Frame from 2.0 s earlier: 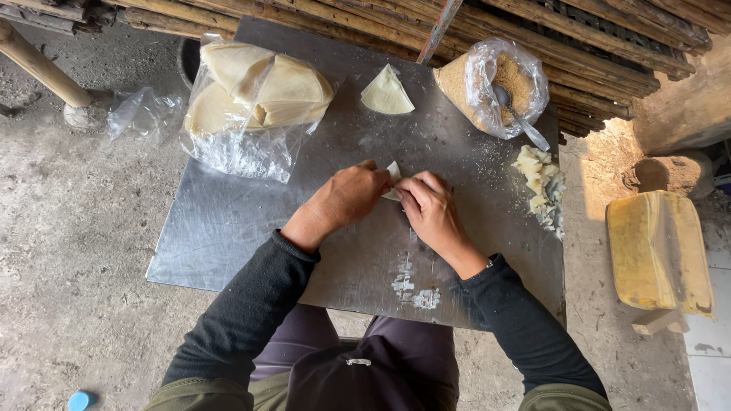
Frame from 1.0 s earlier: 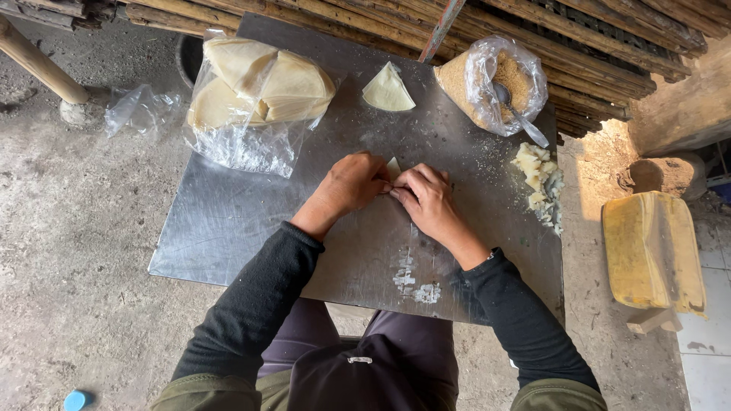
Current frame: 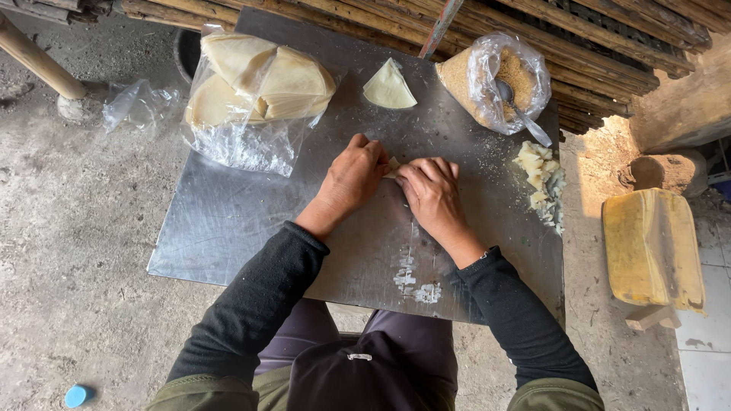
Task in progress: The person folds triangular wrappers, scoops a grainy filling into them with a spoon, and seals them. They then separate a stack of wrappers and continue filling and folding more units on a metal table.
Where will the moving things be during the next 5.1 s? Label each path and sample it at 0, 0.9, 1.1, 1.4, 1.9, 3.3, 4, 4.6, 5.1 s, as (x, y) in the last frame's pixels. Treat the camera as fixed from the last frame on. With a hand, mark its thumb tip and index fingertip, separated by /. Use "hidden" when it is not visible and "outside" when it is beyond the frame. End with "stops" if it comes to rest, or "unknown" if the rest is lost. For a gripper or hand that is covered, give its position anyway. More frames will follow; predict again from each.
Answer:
pale triangular pastry wrapper: (392, 169) (390, 153) (397, 154) (408, 161) (346, 348) hidden hidden hidden hidden
pale triangular pastry wrapper: (389, 88) (389, 88) (389, 88) (389, 88) (389, 88) (373, 77) (443, 133) (397, 184) (394, 188)
left hand: (387, 166)/(382, 161) (376, 158)/(377, 148) (379, 158)/(378, 149) (396, 164)/(393, 154) (379, 141)/(378, 136) (345, 106)/(347, 97) (367, 121)/(368, 124) (381, 184)/(377, 162) (379, 182)/(377, 169)
right hand: (401, 180)/(399, 173) (391, 170)/(390, 132) (396, 164)/(397, 141) (408, 164)/(408, 156) (355, 347)/(354, 344) (369, 97)/(374, 96) (443, 138)/(447, 137) (522, 129)/(542, 120) (517, 130)/(526, 121)

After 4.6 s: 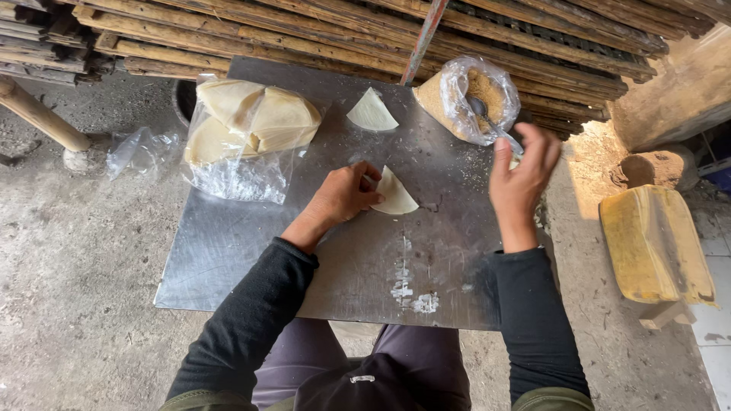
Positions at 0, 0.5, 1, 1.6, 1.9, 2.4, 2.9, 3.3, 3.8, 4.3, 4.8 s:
metal spoon: (493, 126) (494, 123) (494, 113) (516, 118) (527, 131) (447, 195) (433, 208) (459, 184) (493, 124) stops
left hand: (379, 198)/(374, 179) (378, 197)/(374, 185) (377, 196)/(372, 185) (374, 199)/(370, 185) (374, 198)/(369, 187) (370, 200)/(368, 191) (367, 200)/(366, 190) (366, 199)/(367, 189) (368, 188)/(370, 183) (378, 198)/(380, 188) (378, 201)/(378, 189)
right hand: (504, 136)/(522, 125) (501, 136)/(509, 127) (500, 131)/(502, 112) (535, 128)/(530, 121) (559, 142)/(552, 135) (482, 195)/(470, 190) (455, 223)/(448, 214) (496, 201)/(486, 190) (503, 122)/(502, 116) (436, 219)/(436, 207) (407, 208)/(409, 200)

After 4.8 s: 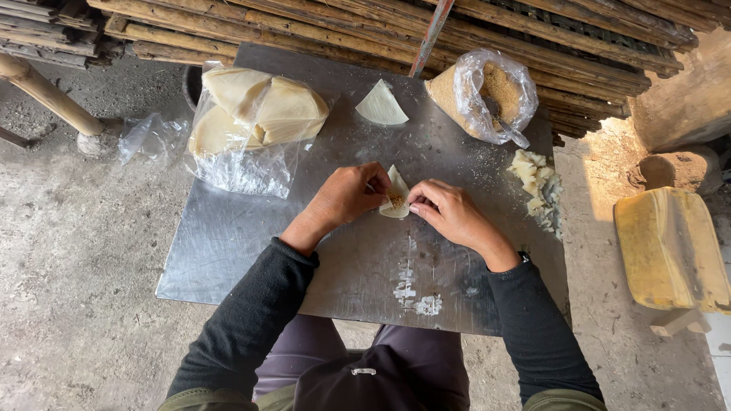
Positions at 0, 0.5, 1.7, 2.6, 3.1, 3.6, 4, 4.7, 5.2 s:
pale triangular pastry wrapper: (395, 196) (394, 196) (395, 186) (394, 181) (392, 177) (390, 177) (387, 177) (387, 166) (387, 159)
left hand: (383, 198)/(383, 185) (387, 196)/(386, 190) (390, 200)/(393, 193) (388, 195)/(386, 189) (385, 184)/(380, 177) (388, 182)/(381, 176) (382, 176)/(378, 175) (375, 172)/(378, 160) (369, 163)/(369, 152)
right hand: (412, 207)/(415, 198) (402, 209)/(403, 202) (406, 191)/(405, 187) (397, 195)/(399, 191) (395, 190)/(398, 184) (396, 187)/(397, 182) (393, 186)/(396, 176) (395, 187)/(396, 168) (391, 170)/(388, 136)

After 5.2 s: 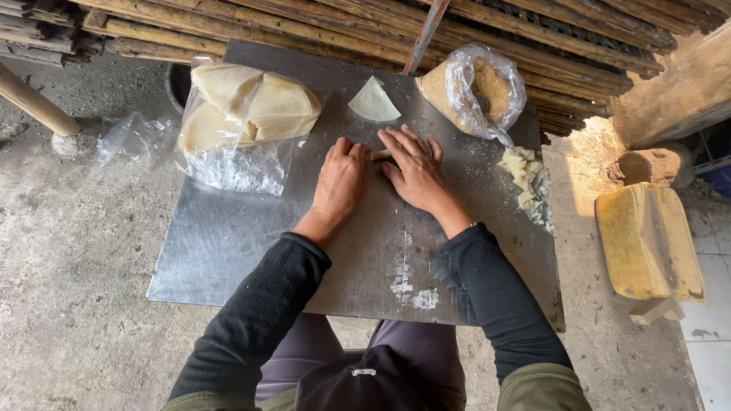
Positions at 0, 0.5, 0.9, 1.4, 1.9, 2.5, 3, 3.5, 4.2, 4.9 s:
pale triangular pastry wrapper: (382, 155) (388, 150) (408, 291) hidden hidden hidden hidden hidden hidden hidden
pale triangular pastry wrapper: (373, 103) (373, 103) (373, 103) (373, 103) (373, 103) (369, 100) (377, 91) (405, 108) (387, 182) (388, 188)
left hand: (364, 160)/(364, 149) (367, 158)/(366, 151) (365, 152)/(364, 143) (365, 151)/(365, 144) (348, 138)/(349, 126) (349, 136)/(350, 124) (347, 134)/(348, 125) (356, 139)/(358, 137) (373, 185)/(367, 166) (374, 182)/(369, 171)
right hand: (385, 166)/(382, 133) (393, 153)/(390, 143) (421, 289)/(408, 283) (375, 301)/(380, 300) (399, 230)/(390, 216) (375, 116)/(377, 104) (392, 91)/(393, 90) (417, 121)/(418, 121) (470, 150)/(503, 123) (507, 128)/(509, 120)

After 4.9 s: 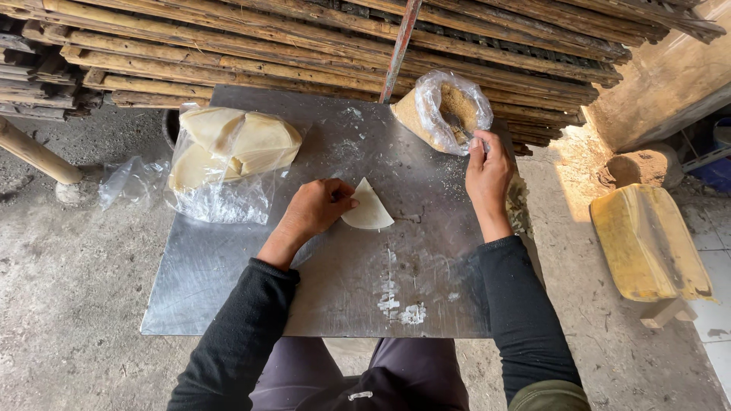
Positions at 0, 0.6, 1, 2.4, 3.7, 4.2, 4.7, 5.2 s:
metal spoon: (468, 137) (475, 131) (498, 132) (400, 216) (452, 143) stops
left hand: (354, 203)/(350, 192) (353, 210)/(349, 193) (350, 211)/(348, 195) (342, 215)/(342, 202) (350, 209)/(349, 199) (352, 209)/(352, 200) (351, 211)/(356, 207) (360, 235)/(362, 210)
right hand: (476, 141)/(477, 133) (492, 139)/(489, 133) (518, 137)/(514, 134) (422, 232)/(418, 224) (401, 215)/(399, 203) (377, 214)/(372, 209) (368, 217)/(367, 212) (372, 218)/(371, 211)

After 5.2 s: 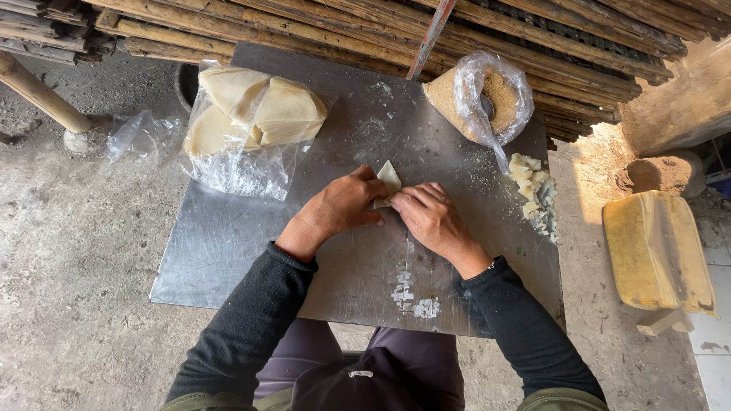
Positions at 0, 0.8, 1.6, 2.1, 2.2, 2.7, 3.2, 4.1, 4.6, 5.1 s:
pale triangular pastry wrapper: (387, 187) (386, 180) (384, 176) (385, 173) (385, 174) (383, 173) (376, 165) (379, 152) (386, 150) (388, 153)
left hand: (379, 221)/(384, 195) (378, 187)/(374, 174) (377, 185)/(372, 178) (378, 180)/(371, 173) (380, 183)/(373, 174) (372, 173)/(371, 169) (365, 168)/(366, 158) (367, 156)/(365, 151) (376, 158)/(373, 145) (382, 158)/(378, 154)
right hand: (394, 205)/(394, 198) (393, 191)/(393, 180) (388, 193)/(393, 188) (390, 189)/(392, 185) (388, 187)/(391, 184) (390, 182)/(393, 178) (384, 187)/(389, 161) (387, 152)/(385, 146) (394, 158)/(392, 138) (396, 155)/(395, 148)

